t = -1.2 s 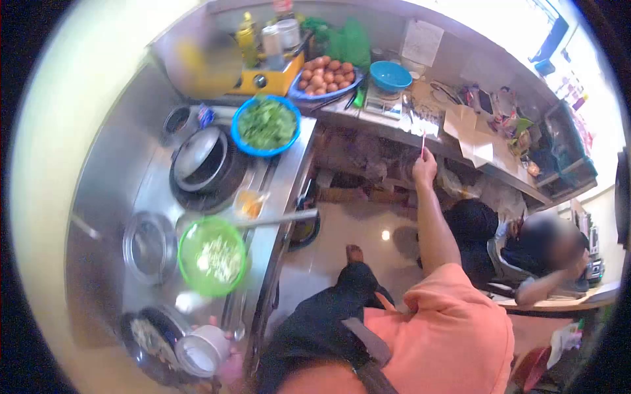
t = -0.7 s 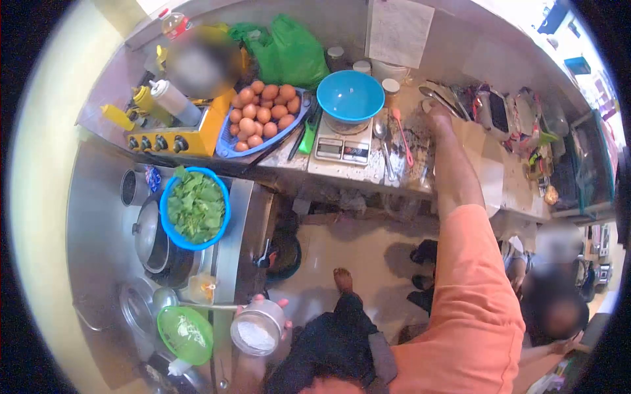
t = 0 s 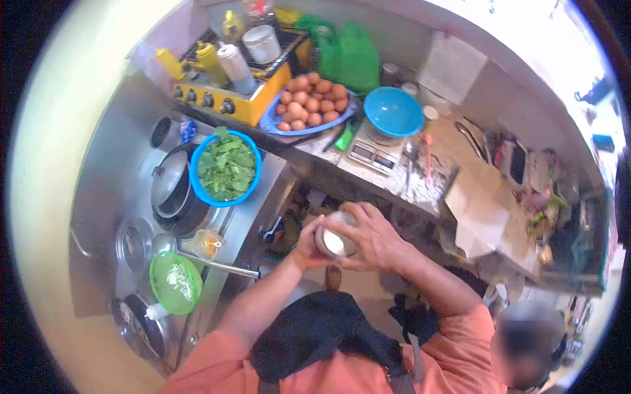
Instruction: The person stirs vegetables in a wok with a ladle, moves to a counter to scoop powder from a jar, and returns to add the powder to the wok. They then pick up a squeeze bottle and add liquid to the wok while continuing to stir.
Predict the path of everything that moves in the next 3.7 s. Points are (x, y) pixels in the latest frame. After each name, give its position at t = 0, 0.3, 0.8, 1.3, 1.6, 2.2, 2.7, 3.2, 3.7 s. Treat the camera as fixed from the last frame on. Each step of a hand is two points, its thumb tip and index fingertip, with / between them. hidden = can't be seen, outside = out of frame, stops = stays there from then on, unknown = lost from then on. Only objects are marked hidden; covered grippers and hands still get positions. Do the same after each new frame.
clear jar of white powder: (334, 237) (350, 231) (359, 242) (440, 158) (454, 149) hidden hidden hidden hidden
round jar lid: (340, 233) (364, 214) (374, 242) (449, 153) (457, 145) hidden hidden hidden hidden
translucent squeeze bottle with white cap: (236, 69) (236, 69) (236, 69) (236, 69) (234, 65) (168, 212) (183, 332) (164, 237) (181, 235)
left hand: (325, 213)/(350, 216) (328, 217)/(354, 216) (360, 208)/(380, 217) (349, 150)/(320, 121) (249, 70)/(217, 70) (168, 239)/(147, 216) (167, 381)/(151, 360) (181, 384)/(179, 376) (194, 387)/(199, 384)
right hand: (346, 256)/(329, 215) (352, 237)/(352, 201) (364, 264)/(355, 232) (437, 154)/(448, 134) (448, 149)/(458, 130) (212, 250)/(214, 198) (177, 351)/(170, 332) (152, 258)/(152, 240) (175, 251)/(169, 236)

